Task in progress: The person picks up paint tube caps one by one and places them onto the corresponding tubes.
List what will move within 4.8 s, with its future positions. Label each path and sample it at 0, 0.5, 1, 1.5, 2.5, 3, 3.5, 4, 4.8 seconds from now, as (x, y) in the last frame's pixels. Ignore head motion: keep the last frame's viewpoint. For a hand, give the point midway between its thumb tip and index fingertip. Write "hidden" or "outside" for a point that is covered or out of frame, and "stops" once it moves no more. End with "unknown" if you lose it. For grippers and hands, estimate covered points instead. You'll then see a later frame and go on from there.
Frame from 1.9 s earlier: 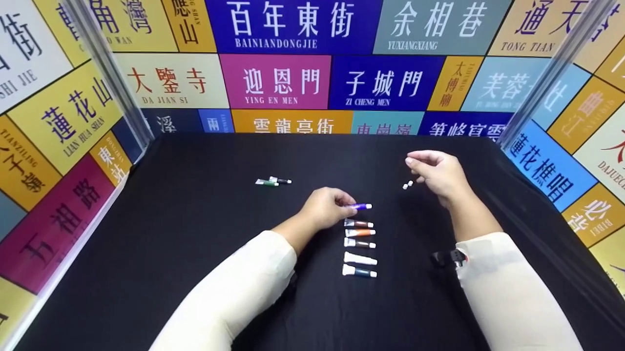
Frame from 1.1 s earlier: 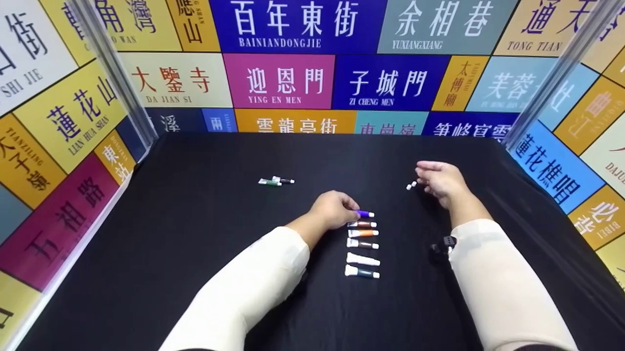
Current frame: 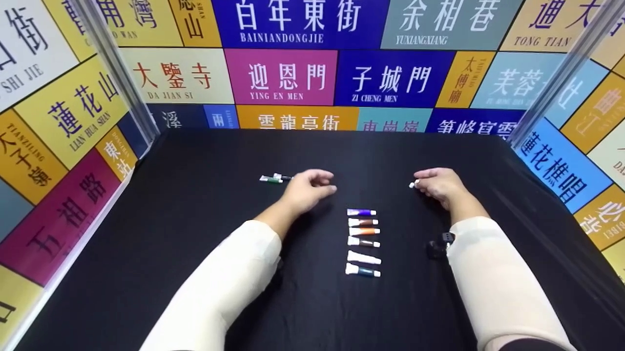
green paint tube: (271, 179) (271, 179) (271, 179) (275, 180) (274, 179) (274, 179) (274, 179) (279, 166) (298, 158)
small white tube cap: (417, 181) (416, 181) (415, 182) (420, 176) (418, 157) (420, 150) (422, 151) (423, 154) (429, 165)
left hand: (339, 179) (300, 164) (277, 162) (275, 167) (280, 177) (279, 178) (280, 178) (285, 167) (305, 157)
right hand: (419, 177) (419, 178) (419, 178) (423, 170) (419, 153) (422, 146) (426, 148) (427, 151) (435, 164)

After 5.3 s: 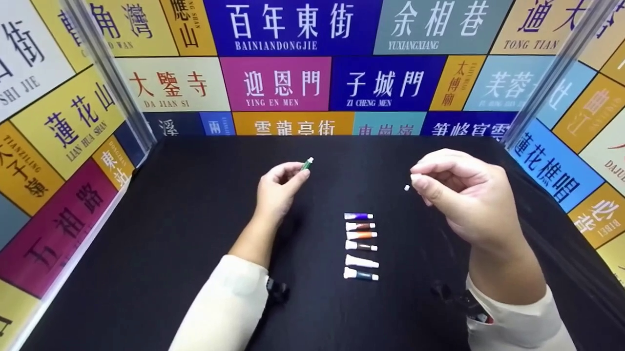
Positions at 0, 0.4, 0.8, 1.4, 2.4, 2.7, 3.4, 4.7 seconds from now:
green paint tube: (306, 166) (315, 166) (336, 172) (349, 181) (359, 187) stops
small white tube cap: (414, 176) (414, 170) (410, 168) (400, 166) (385, 176) (379, 182) (376, 184) (373, 184)
left hand: (313, 165) (323, 165) (343, 169) (358, 178) (368, 184) stops
right hand: (421, 175) (420, 168) (417, 166) (405, 164) (389, 174) (384, 180) (381, 182) (378, 183)

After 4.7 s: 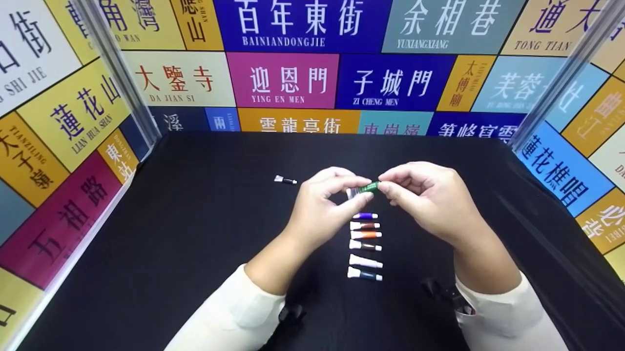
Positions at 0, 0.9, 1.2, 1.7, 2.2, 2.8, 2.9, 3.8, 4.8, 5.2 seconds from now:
right hand: (386, 183) (389, 188) (387, 183) (389, 183) (388, 182) (387, 179) (387, 180) (387, 177) (402, 165) (409, 161)

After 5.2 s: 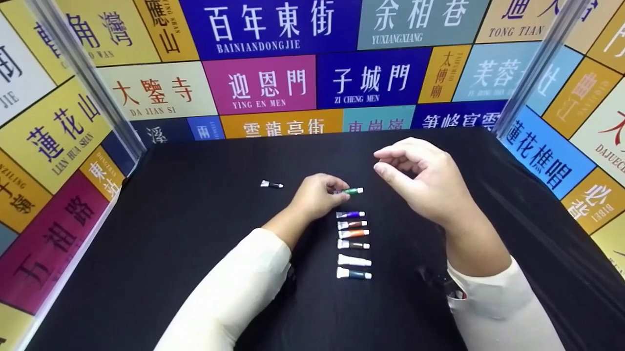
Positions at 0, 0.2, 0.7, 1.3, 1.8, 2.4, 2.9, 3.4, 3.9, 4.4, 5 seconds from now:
green paint tube: (349, 192) (349, 195) (351, 202) stops
small white tube cap: (359, 190) (359, 194) (359, 201) stops
left hand: (355, 189) (355, 194) (355, 201) (354, 202) (340, 191) (296, 169) (286, 167) (276, 170) (277, 175) (278, 179) (280, 183)
right hand: (384, 158) (389, 152) (403, 137) (402, 142) (402, 152) (406, 164) (406, 165) (401, 175) stops

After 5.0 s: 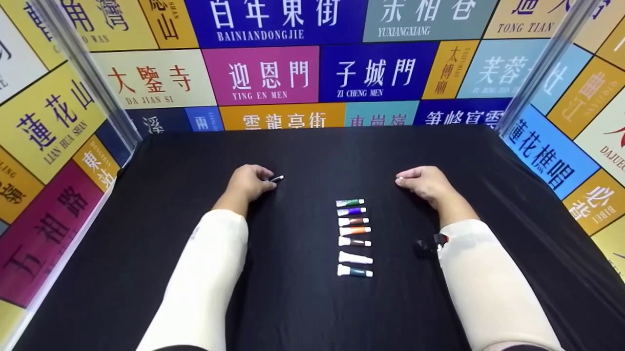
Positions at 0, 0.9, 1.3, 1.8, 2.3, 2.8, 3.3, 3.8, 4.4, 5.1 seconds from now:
black paint tube: (274, 179) (275, 171) (279, 167) (284, 164) (291, 157) (308, 157) (307, 155) (320, 155) (329, 160) (339, 166)
small white tube cap: (398, 178) (395, 172) (391, 169) (386, 166) (387, 162) (391, 157) (392, 154) (396, 150) (404, 152) (404, 161)
left hand: (280, 177) (282, 170) (286, 165) (294, 160) (301, 154) (316, 154) (315, 152) (327, 150) (337, 157) (347, 161)
right hand: (401, 176) (399, 170) (397, 166) (392, 163) (395, 159) (399, 155) (400, 152) (406, 147) (411, 151) (404, 159)

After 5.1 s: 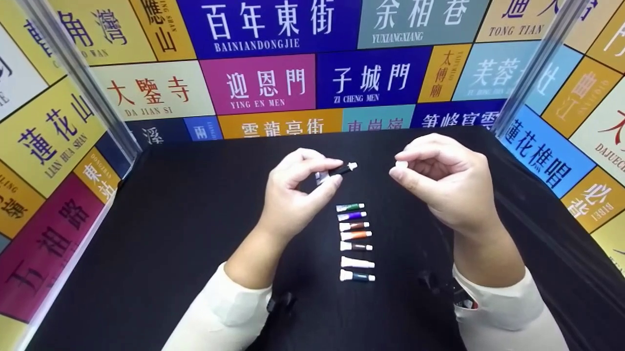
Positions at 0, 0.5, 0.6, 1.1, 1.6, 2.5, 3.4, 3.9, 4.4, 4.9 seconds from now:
black paint tube: (338, 172) (345, 175) (346, 177) (350, 179) (351, 181) (354, 185) (351, 180) (354, 182) (350, 179) (350, 179)
small white tube cap: (401, 165) (393, 169) (391, 170) (376, 174) (371, 176) stops
left hand: (345, 166) (353, 170) (354, 172) (357, 175) (358, 175) (364, 180) (359, 174) stops
right hand: (402, 163) (393, 168) (392, 169) (379, 173) (375, 175) (379, 180) (376, 173) (376, 173) (377, 167) (373, 170)

